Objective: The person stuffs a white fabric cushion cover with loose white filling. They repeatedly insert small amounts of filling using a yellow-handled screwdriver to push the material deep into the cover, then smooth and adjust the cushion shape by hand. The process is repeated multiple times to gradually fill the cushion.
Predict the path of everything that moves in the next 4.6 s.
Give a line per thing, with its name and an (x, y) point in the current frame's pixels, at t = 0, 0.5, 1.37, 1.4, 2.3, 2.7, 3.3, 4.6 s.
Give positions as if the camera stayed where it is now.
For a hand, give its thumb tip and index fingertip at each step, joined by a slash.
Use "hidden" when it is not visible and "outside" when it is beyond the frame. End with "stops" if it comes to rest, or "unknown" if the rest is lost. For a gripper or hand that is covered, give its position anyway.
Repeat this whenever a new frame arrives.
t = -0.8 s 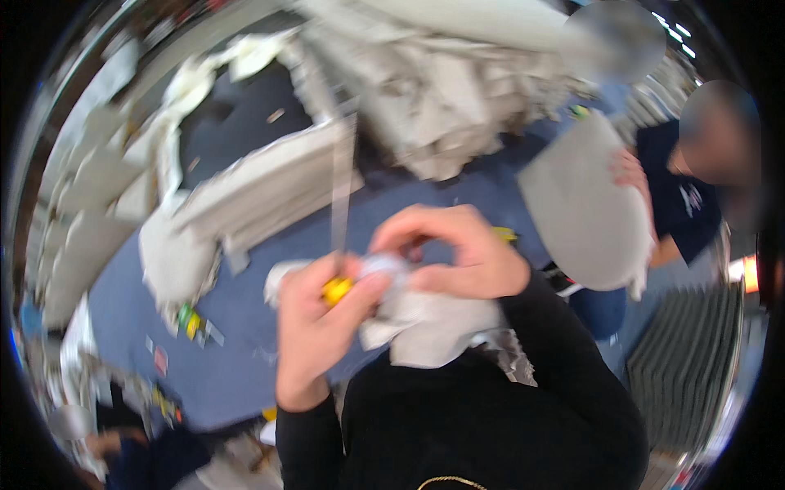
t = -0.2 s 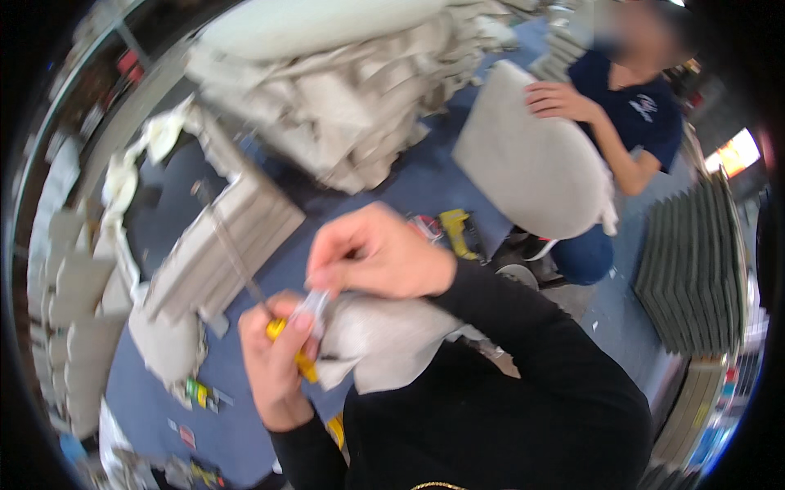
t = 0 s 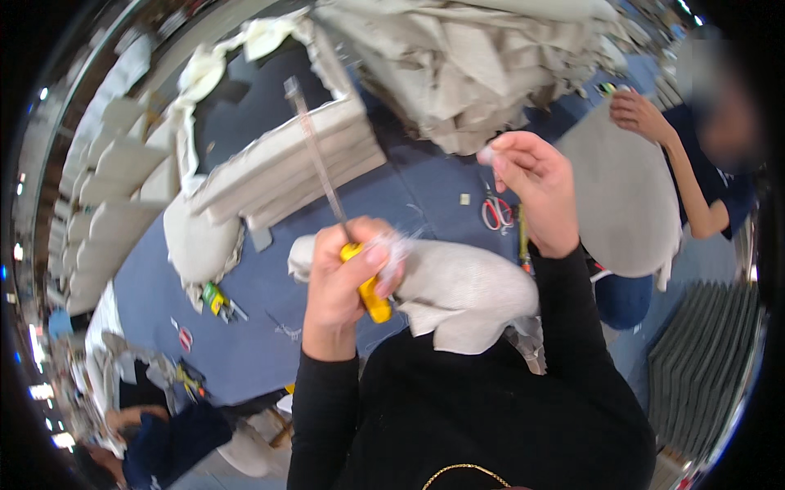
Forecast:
yellow-handled screwdriver: (346, 235) (328, 245) (408, 304) (409, 304) (409, 296) (407, 313) (403, 350) (387, 357)
cushion with off-white fabric cover: (435, 282) (410, 278) (395, 248) (396, 247) (401, 241) (409, 249) (418, 278) (407, 286)
tiny tuft of white filling: (486, 156) (458, 179) stops
left hand: (378, 250)/(384, 255) (379, 246)/(372, 229) (407, 307)/(411, 305) (409, 307)/(413, 305) (410, 300)/(410, 304) (407, 319)/(402, 321) (404, 361)/(398, 342) (388, 363)/(382, 349)
right hand: (487, 167)/(486, 142) (445, 316)/(432, 285) (438, 215)/(441, 200) (439, 213)/(442, 199) (456, 214)/(453, 200) (502, 304)/(474, 209) (494, 345)/(477, 271) (475, 333)/(463, 293)

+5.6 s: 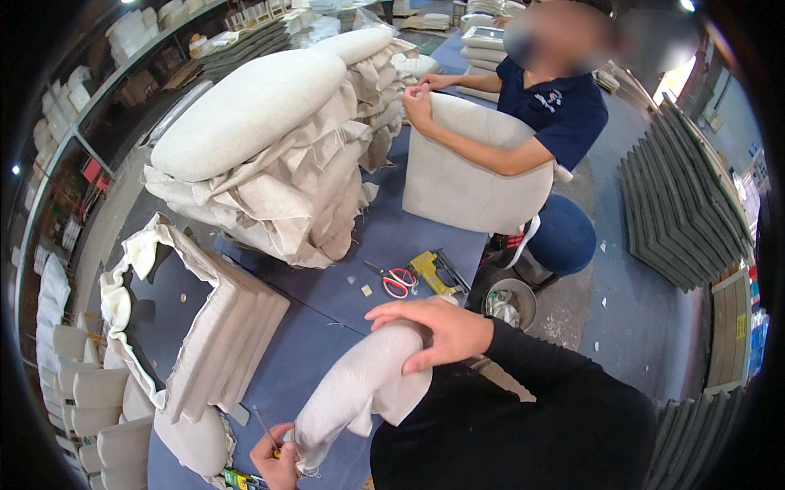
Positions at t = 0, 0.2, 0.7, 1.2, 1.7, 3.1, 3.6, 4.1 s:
yellow-handled screwdriver: (273, 443) (253, 450) (278, 459) (346, 449) (252, 428) (301, 406) (355, 398) (323, 393)
cushion with off-white fabric cover: (356, 386) (367, 385) (360, 380) (379, 363) (369, 385) (378, 314) (360, 303) (366, 318)
left hand: (286, 437)/(283, 430) (260, 434)/(265, 436) (269, 440)/(277, 441) (296, 436)/(312, 436) (251, 437)/(280, 433) (315, 393)/(311, 382) (369, 390)/(363, 380) (335, 380)/(329, 371)
right hand: (404, 380)/(371, 322) (414, 369)/(387, 322) (410, 339)/(379, 307) (438, 262)/(414, 282) (449, 269)/(432, 286) (429, 315)/(399, 257) (381, 249)/(373, 226) (401, 271)/(378, 241)

